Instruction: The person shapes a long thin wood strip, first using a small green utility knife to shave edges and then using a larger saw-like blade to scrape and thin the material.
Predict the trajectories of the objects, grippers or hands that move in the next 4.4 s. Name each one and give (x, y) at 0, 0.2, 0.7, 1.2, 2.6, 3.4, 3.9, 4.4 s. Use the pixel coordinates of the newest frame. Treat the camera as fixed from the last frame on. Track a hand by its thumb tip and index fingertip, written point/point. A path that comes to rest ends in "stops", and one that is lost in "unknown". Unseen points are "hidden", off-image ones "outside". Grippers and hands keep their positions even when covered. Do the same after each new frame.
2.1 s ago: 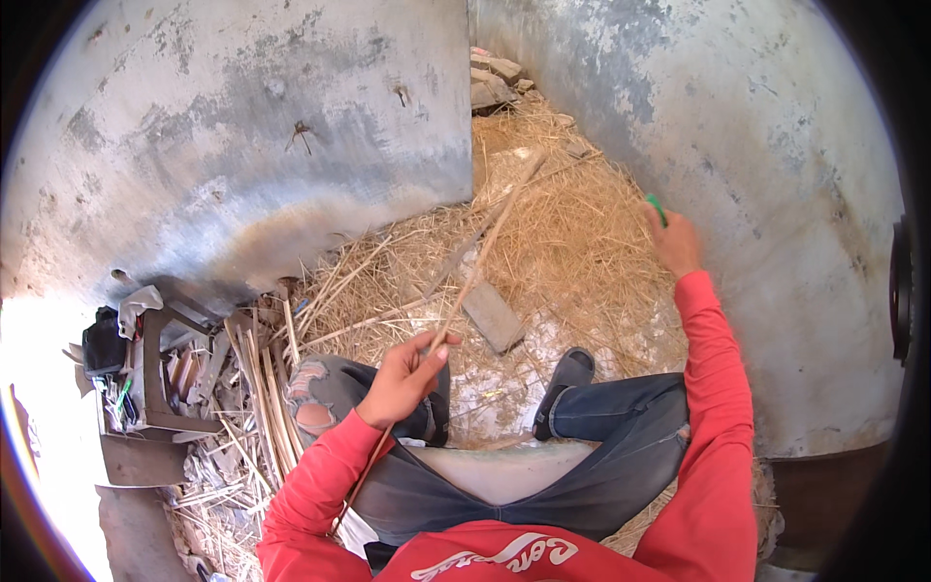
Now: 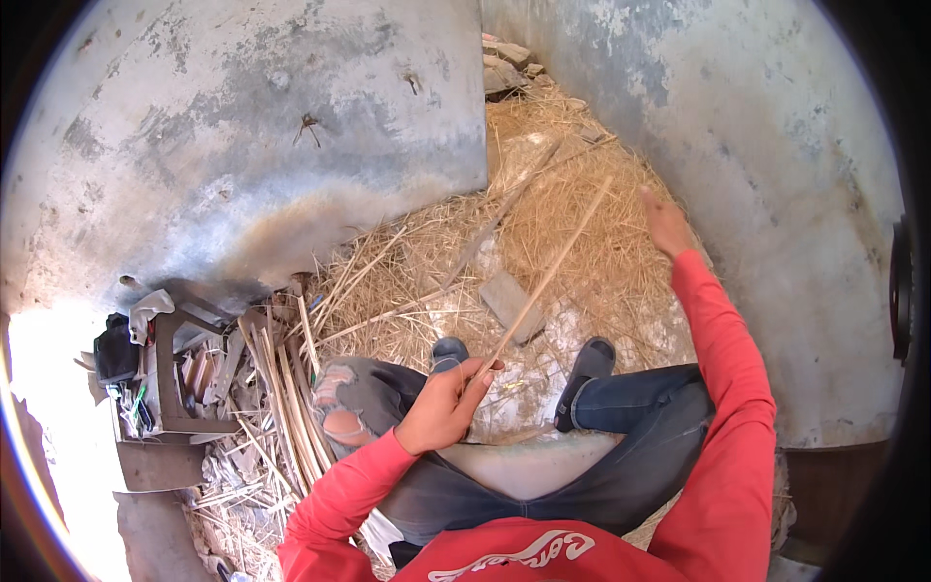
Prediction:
long thin wood strip: (506, 338) (485, 316) (471, 303) (482, 326) (539, 299) (400, 228) (501, 265) (600, 284)
green utility knife: hidden hidden (496, 318) (566, 210) (599, 215) (587, 263) (613, 238) (660, 187)
left hand: (488, 373)/(495, 363) (475, 357)/(491, 346) (459, 336)/(472, 314) (479, 350)/(490, 326) (268, 162)/(232, 148) (406, 114)/(437, 148) (513, 236)/(516, 203) (488, 363)/(527, 353)
right hand: (624, 195)/(637, 230) (653, 177)/(663, 212) (483, 317)/(510, 321) (560, 198)/(580, 222) (568, 218)/(570, 244) (546, 288)/(548, 288) (578, 229)/(554, 229) (637, 174)/(620, 189)

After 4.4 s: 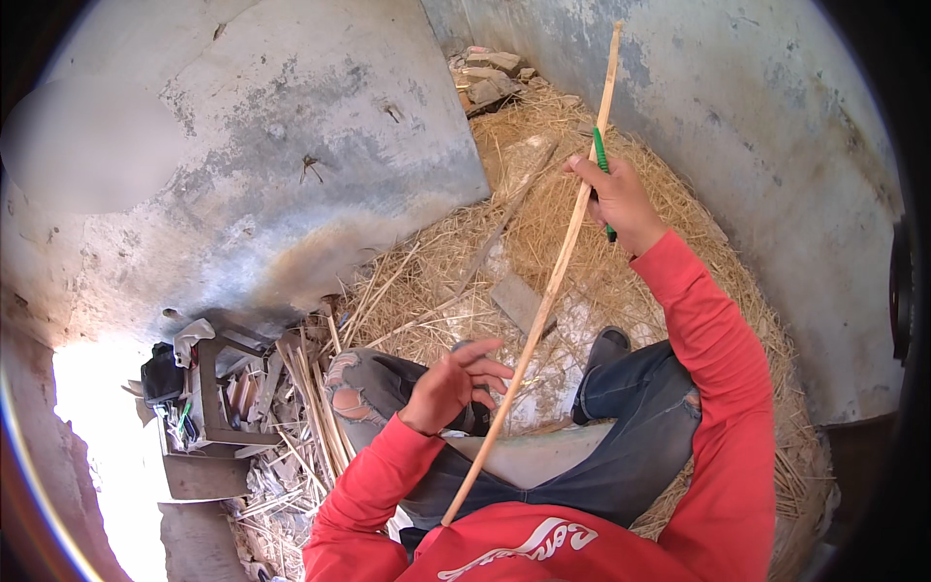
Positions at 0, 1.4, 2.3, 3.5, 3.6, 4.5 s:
long thin wood strip: (560, 269) (484, 285) (473, 236) (470, 293) (512, 269) (503, 265)
green utility knife: (604, 164) (514, 298) (531, 250) (516, 229) (602, 165) (541, 236)
left hand: (458, 351)/(500, 341) (471, 316)/(483, 335) (459, 318)/(476, 333) (459, 335)/(477, 312) (457, 357)/(480, 332) (467, 347)/(482, 320)
right hand: (575, 158)/(566, 176) (498, 304)/(524, 300) (517, 265)/(516, 218) (515, 236)/(544, 244) (571, 172)/(595, 195) (522, 247)/(543, 247)

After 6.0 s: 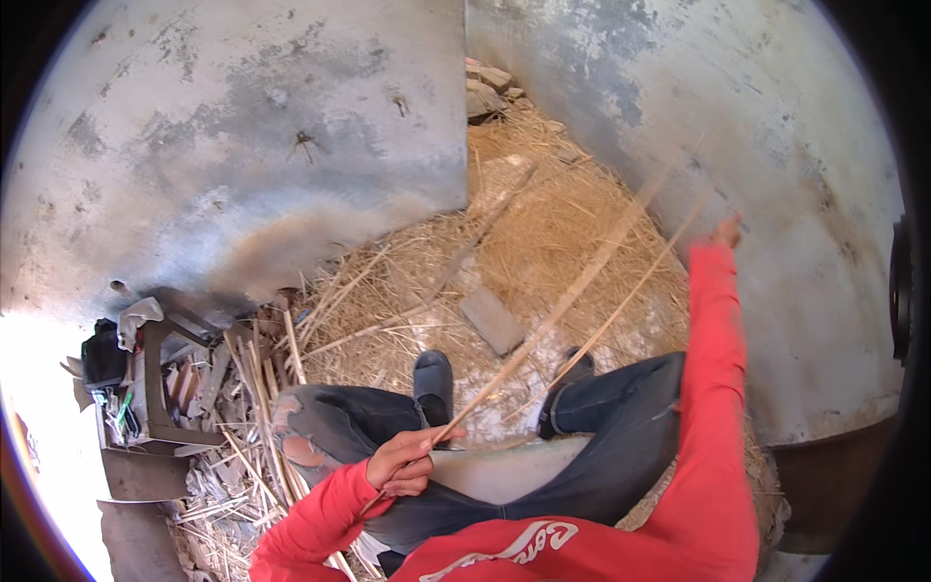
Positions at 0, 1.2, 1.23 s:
long thin wood strip: (544, 326) (494, 314) (493, 316)
left hand: (433, 436)/(463, 424) (461, 388)/(467, 359) (460, 391)/(467, 361)
right hand: (717, 204)/(708, 224) (524, 284)/(533, 288) (526, 286)/(535, 286)

